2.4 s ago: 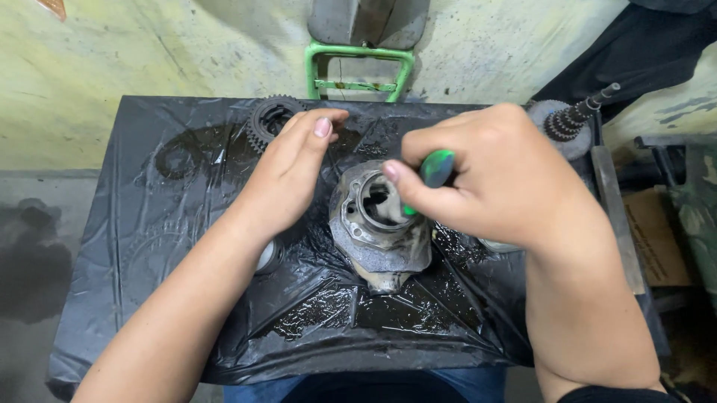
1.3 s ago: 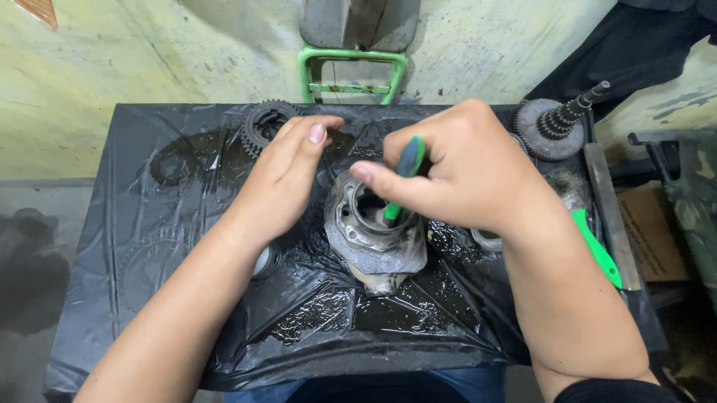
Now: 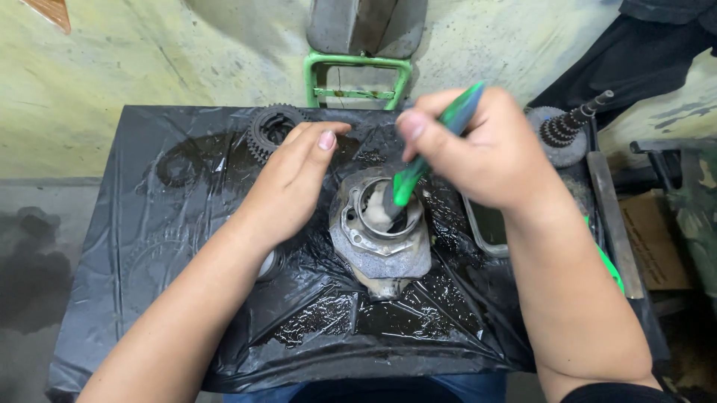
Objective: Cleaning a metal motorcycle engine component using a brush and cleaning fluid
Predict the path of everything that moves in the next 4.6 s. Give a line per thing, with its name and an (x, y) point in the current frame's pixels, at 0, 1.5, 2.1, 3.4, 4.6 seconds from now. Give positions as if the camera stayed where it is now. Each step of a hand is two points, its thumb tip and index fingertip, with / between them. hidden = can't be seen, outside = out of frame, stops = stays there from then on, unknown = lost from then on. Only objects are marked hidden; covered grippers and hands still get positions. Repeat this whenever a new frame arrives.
green and grey handled paintbrush: (419, 162) (393, 193) (391, 196) (397, 162) (380, 177)
left hand: (328, 137)/(349, 128) (330, 141)/(350, 131) (334, 142)/(351, 132) (340, 149)/(356, 137) (283, 119)/(317, 98)
right hand: (401, 123)/(407, 159) (355, 180)/(401, 188) (358, 193)/(383, 197) (358, 137)/(407, 161) (358, 164)/(368, 167)

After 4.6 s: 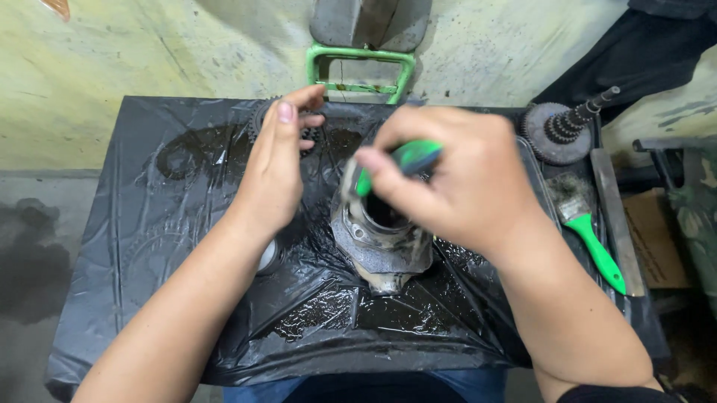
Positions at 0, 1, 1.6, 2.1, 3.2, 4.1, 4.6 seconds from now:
green and grey handled paintbrush: (384, 170) (361, 188) (365, 179) (378, 227) (402, 126) (418, 123) (444, 133)
left hand: (286, 111)/(320, 90) (287, 109)/(323, 91) (289, 111)/(324, 94) (292, 111)/(324, 92) (292, 112)/(324, 93) (343, 139)/(355, 128) (342, 137)/(354, 126)
right hand: (362, 157)/(373, 160) (329, 168)/(355, 187) (333, 158)/(361, 177) (348, 216)/(386, 226) (400, 78)/(402, 120) (415, 72)/(412, 115) (410, 122)/(435, 148)

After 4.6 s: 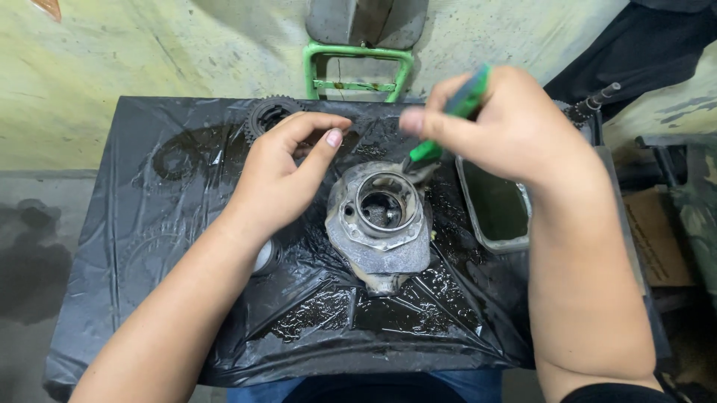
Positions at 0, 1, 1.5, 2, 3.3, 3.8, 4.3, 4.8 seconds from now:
green and grey handled paintbrush: (439, 132) (435, 125) (422, 128) (362, 168) (351, 169) (351, 177) (354, 167) (355, 185)
left hand: (337, 136)/(349, 125) (334, 135)/(345, 119) (332, 133)/(336, 108) (322, 123)/(330, 103) (314, 117)/(325, 100) (315, 118)/(326, 100) (317, 120)/(328, 103) (318, 122)/(329, 105)
right hand: (405, 121)/(431, 147) (419, 116)/(458, 138) (410, 118)/(431, 144) (329, 175)/(336, 190) (322, 158)/(360, 180) (321, 166)/(348, 186) (329, 152)/(361, 178) (326, 175)/(357, 199)

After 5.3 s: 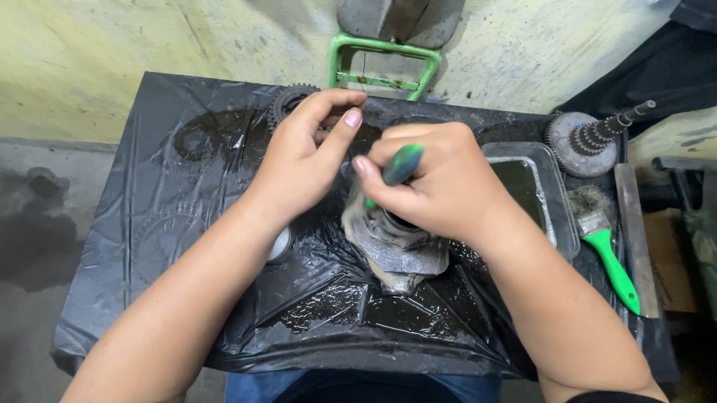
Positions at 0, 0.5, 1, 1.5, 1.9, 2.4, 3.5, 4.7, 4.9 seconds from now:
green and grey handled paintbrush: (387, 179) (392, 169) (394, 157) (393, 162) (389, 166) (393, 161) (394, 157) (409, 221) (435, 222)
right hand: (358, 166)/(377, 191) (361, 151)/(375, 178) (367, 140)/(392, 167) (367, 147)/(394, 175) (358, 153)/(379, 180) (364, 141)/(389, 163) (373, 138)/(403, 165) (372, 226)/(407, 240) (400, 224)/(440, 236)

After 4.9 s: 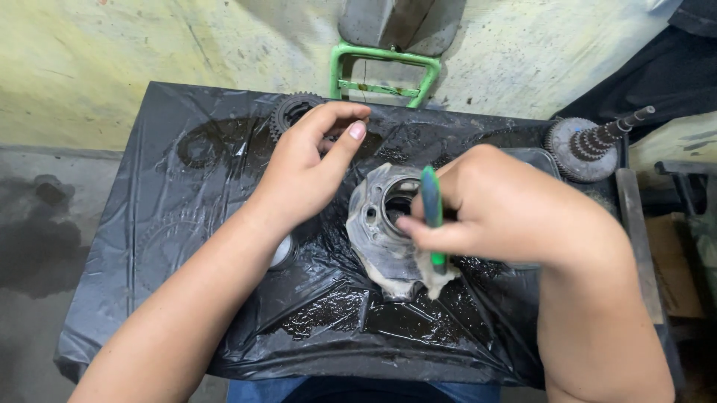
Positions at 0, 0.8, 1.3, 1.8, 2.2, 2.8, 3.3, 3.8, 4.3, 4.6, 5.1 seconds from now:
green and grey handled paintbrush: (435, 229) (529, 202) (530, 203) (538, 209) (536, 213) (532, 227) (530, 229) (537, 240) (535, 228) (532, 192) (533, 198)
right hand: (400, 231)/(440, 243) (512, 186)/(496, 196) (521, 182)/(496, 198) (532, 185)/(503, 204) (528, 186)/(500, 204) (522, 201)/(497, 230) (520, 207)/(497, 234) (519, 216)/(496, 241) (531, 204)/(503, 225) (527, 170)/(502, 186) (533, 171)/(500, 191)

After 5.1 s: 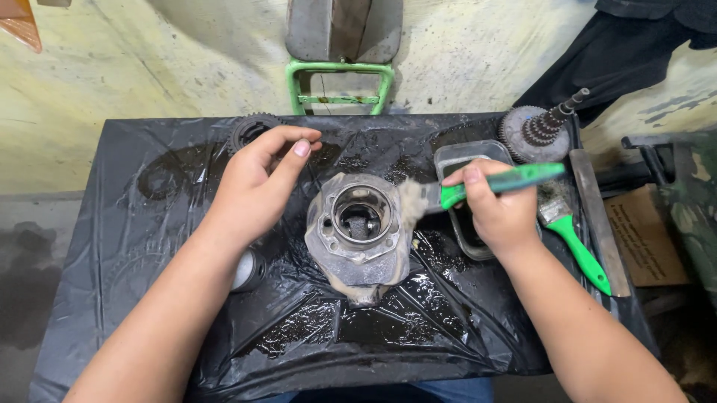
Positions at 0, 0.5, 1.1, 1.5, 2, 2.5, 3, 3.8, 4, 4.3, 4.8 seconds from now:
green and grey handled paintbrush: (476, 189) (475, 184) (476, 195) (469, 191) (473, 190) (469, 191) (474, 219) (479, 205) (481, 205) (480, 205) (476, 217)
right hand: (471, 164)/(448, 186) (468, 159)/(448, 180) (468, 168)/(449, 188) (469, 164)/(443, 191) (473, 166)/(444, 190) (465, 165)/(443, 192) (450, 210)/(446, 229) (451, 180)/(442, 178) (454, 183)/(451, 197) (455, 180)/(439, 191) (447, 200)/(435, 220)

